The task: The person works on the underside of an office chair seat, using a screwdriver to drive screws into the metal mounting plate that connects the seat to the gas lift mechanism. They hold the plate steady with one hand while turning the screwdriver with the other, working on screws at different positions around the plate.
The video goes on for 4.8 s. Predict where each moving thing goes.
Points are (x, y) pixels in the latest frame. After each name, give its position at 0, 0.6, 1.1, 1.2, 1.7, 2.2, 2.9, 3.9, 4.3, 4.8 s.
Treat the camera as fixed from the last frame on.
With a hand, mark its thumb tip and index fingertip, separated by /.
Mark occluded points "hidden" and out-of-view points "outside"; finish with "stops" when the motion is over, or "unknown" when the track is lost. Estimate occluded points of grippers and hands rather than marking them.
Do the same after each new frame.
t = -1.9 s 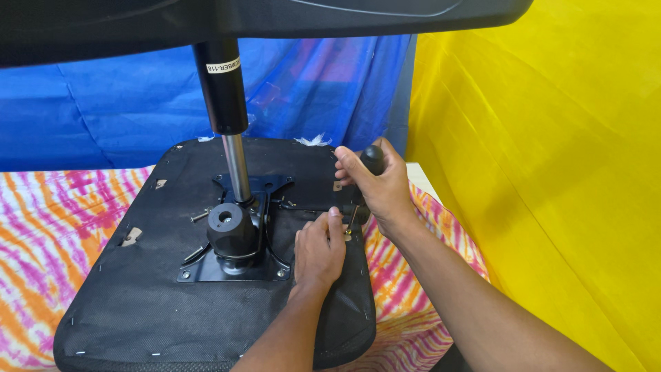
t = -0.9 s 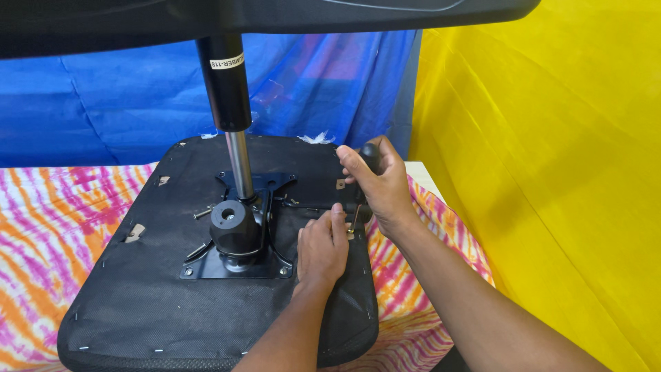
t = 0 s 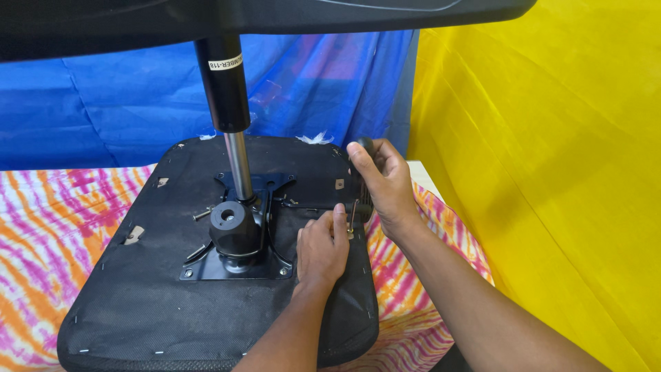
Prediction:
left hand: (342, 208)/(343, 227) (344, 208)/(344, 228) (344, 208)/(345, 228) (345, 210)/(344, 230) (355, 233)/(352, 225) (355, 229)/(350, 224) (357, 229)/(352, 225) (354, 234)/(351, 224) (353, 232)/(350, 223) (359, 233)/(349, 225)
right hand: (354, 146)/(356, 152) (363, 142)/(358, 146) (336, 150)/(351, 158) (341, 151)/(359, 158) (376, 135)/(352, 158) (394, 124)/(365, 152) (370, 133)/(353, 153) (356, 142)/(361, 154) (356, 145)/(352, 155) (361, 142)/(354, 155)

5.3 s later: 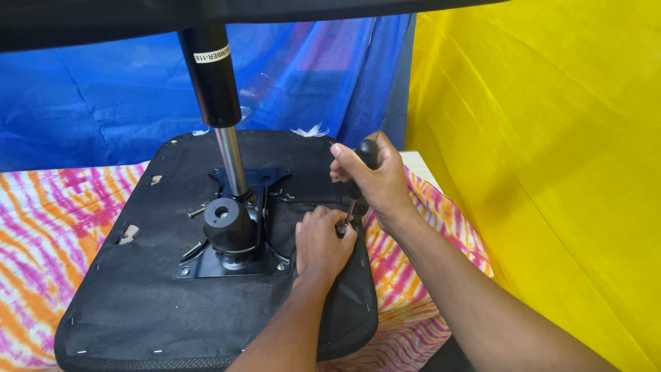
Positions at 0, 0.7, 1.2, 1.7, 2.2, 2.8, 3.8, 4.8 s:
right hand: (338, 148)/(357, 154) (362, 136)/(347, 152) (343, 140)/(358, 155) (355, 142)/(353, 152) (350, 137)/(351, 152) (334, 147)/(352, 155) (348, 142)/(345, 151) (364, 137)/(345, 148)

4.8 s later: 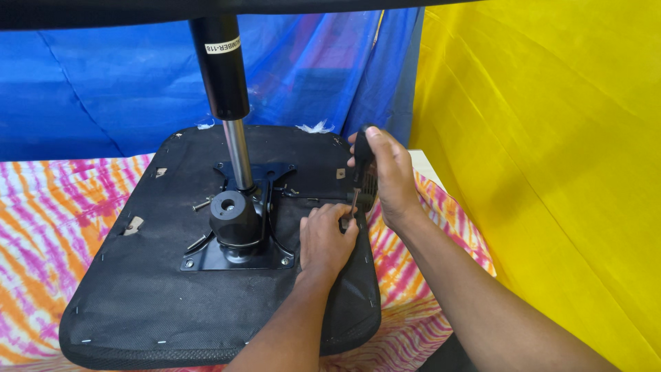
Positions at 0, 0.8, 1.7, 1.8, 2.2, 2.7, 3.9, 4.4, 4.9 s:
right hand: (373, 131)/(354, 142) (390, 127)/(357, 140) (394, 124)/(355, 142) (392, 128)/(352, 140) (350, 141)/(357, 145) (379, 127)/(360, 142) (377, 129)/(353, 145) (348, 142)/(369, 152) (358, 138)/(356, 144)

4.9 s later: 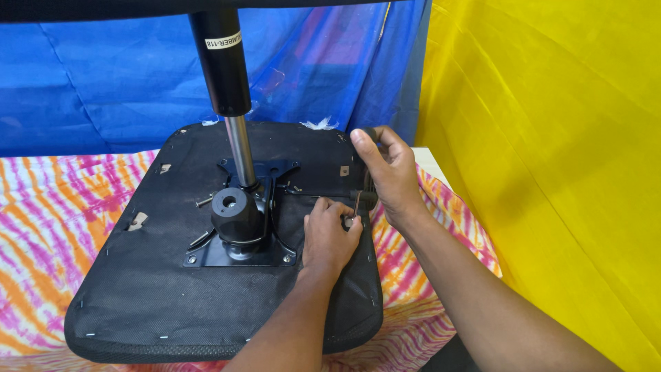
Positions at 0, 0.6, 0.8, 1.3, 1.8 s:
right hand: (358, 134)/(356, 140) (381, 123)/(348, 130) (357, 135)/(349, 147) (357, 131)/(358, 142) (340, 141)/(360, 142)

